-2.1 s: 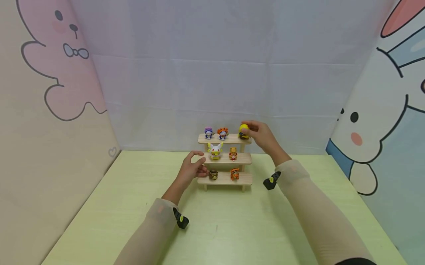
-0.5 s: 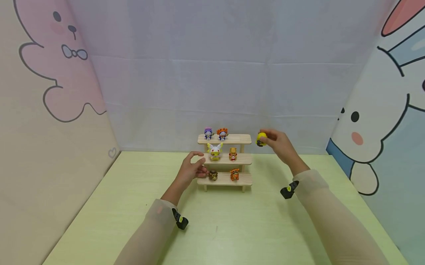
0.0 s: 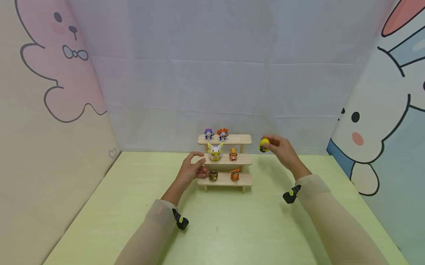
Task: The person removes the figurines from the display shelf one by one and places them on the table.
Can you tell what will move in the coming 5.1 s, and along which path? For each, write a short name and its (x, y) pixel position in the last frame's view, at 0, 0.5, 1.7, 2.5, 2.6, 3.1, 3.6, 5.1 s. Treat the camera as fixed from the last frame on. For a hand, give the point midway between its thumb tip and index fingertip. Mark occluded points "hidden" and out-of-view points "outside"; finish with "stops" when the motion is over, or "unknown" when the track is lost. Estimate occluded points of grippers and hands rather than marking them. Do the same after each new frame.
yellow Pikachu figurine in dark outfit: (264, 145) (264, 151) (262, 161) stops
right hand: (263, 140) (261, 147) (259, 158) (258, 158) (259, 158) (260, 155) (260, 150) (251, 135)

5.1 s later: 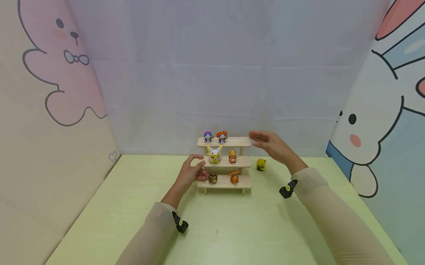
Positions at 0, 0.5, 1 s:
right hand: (251, 137) (244, 134) (236, 133)

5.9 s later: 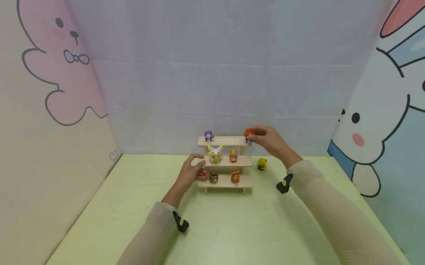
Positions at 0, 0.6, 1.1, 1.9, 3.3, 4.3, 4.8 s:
orange-haired figurine: (249, 136) (256, 137) (264, 142) (272, 151) (275, 164) stops
right hand: (246, 133) (254, 135) (262, 140) (269, 148) (272, 162) (273, 161) (273, 154)

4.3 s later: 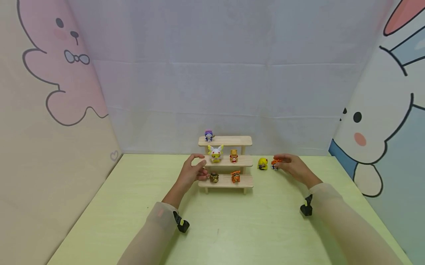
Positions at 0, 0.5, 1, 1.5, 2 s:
right hand: (274, 161) (274, 153) (270, 147) (263, 139) (253, 135)

